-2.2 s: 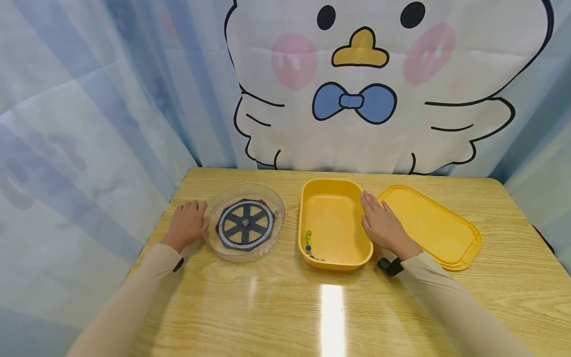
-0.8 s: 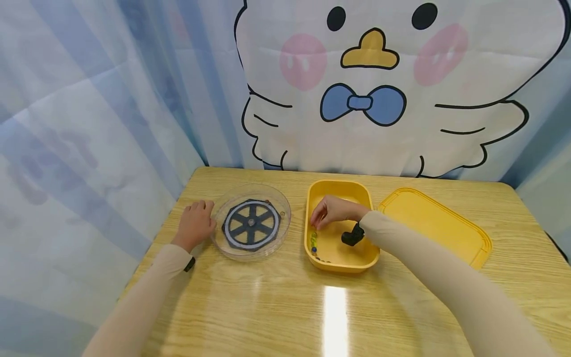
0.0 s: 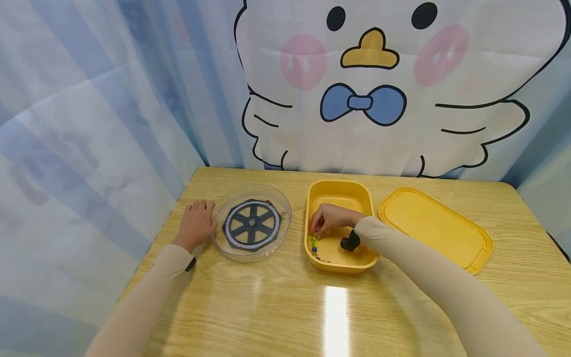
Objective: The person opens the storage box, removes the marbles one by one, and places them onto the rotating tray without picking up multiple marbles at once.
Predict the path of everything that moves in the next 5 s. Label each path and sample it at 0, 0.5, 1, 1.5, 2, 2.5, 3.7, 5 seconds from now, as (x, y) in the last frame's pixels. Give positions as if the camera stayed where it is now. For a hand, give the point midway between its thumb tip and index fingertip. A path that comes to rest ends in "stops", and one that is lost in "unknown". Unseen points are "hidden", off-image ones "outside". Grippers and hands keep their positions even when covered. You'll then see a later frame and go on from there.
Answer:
yellow-green marble: (314, 236) (314, 236) (314, 219) (281, 200) (247, 217) (247, 236) stops
right hand: (316, 235) (316, 235) (312, 219) (282, 202) (250, 218) (248, 235) (266, 217) (315, 239)

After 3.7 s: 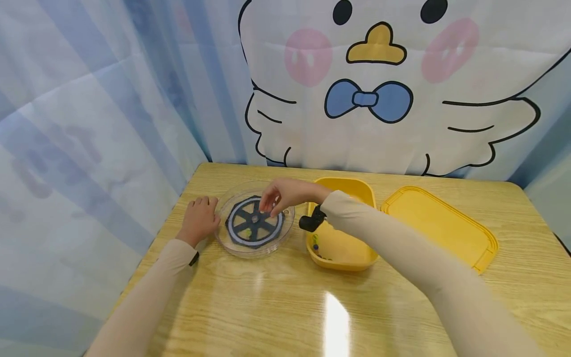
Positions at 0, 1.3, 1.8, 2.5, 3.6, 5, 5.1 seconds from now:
green marble: (315, 238) (315, 238) (315, 237) (317, 237) (307, 205) (262, 219) (262, 220)
right hand: (269, 214) (317, 237) (318, 240) (319, 238) (307, 206) (263, 218) (263, 218)

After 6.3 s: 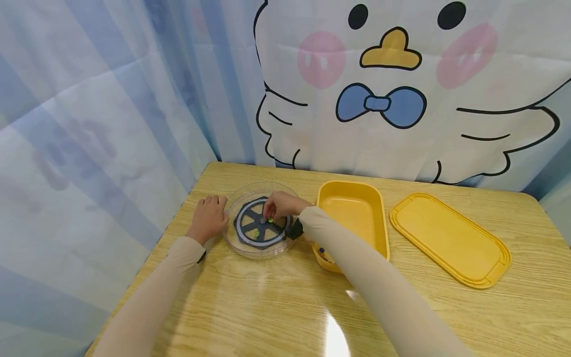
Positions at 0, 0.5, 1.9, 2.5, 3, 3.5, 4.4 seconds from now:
green marble: (322, 245) (322, 245) (322, 245) (322, 244) (323, 242) (326, 227) (277, 199)
right hand: (272, 219) (274, 213) (323, 244) (322, 246) (322, 245) (324, 232) (278, 201)

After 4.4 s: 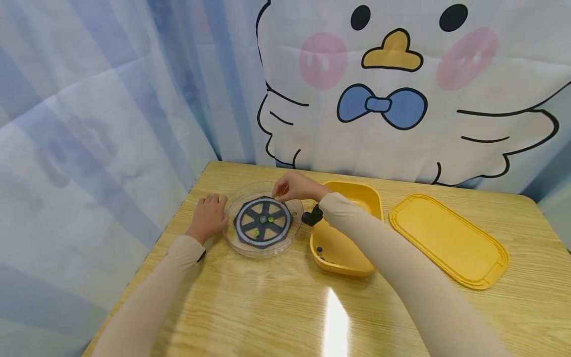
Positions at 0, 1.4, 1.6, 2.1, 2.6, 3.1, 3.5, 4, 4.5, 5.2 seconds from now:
green marble: (277, 198) (263, 217) stops
right hand: (279, 200) (263, 218) (263, 218) (263, 215) (270, 210) (308, 230) (320, 235) (322, 245) (322, 252) (325, 245)

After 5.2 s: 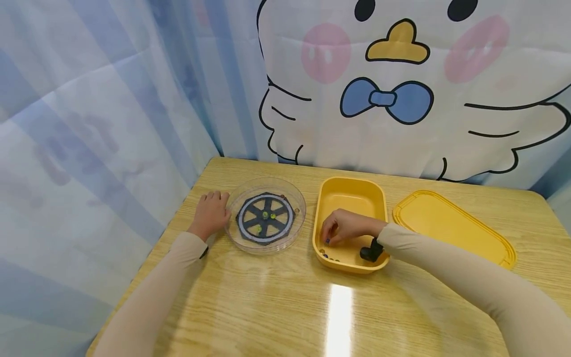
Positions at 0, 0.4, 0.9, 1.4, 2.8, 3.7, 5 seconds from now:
blue marble: (327, 242) (329, 225) (308, 201) (281, 195) (275, 208) stops
right hand: (327, 243) (329, 226) (309, 203) (283, 197) (277, 209) (279, 198) (326, 248)

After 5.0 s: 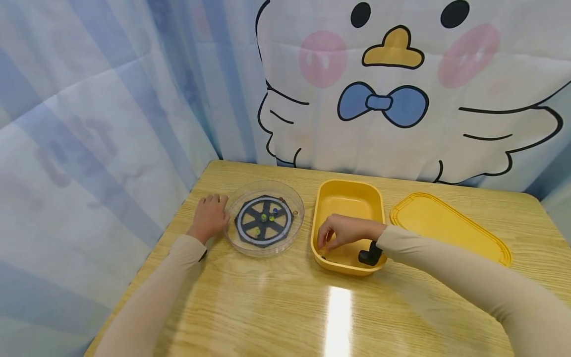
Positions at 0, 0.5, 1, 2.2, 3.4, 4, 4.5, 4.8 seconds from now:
clear glass marble: (320, 254) (320, 254) (322, 254) (323, 251) (312, 213) (275, 212) (271, 223) (274, 227)
right hand: (324, 250) (321, 254) (322, 257) (324, 252) (312, 215) (280, 212) (273, 223) (275, 226)

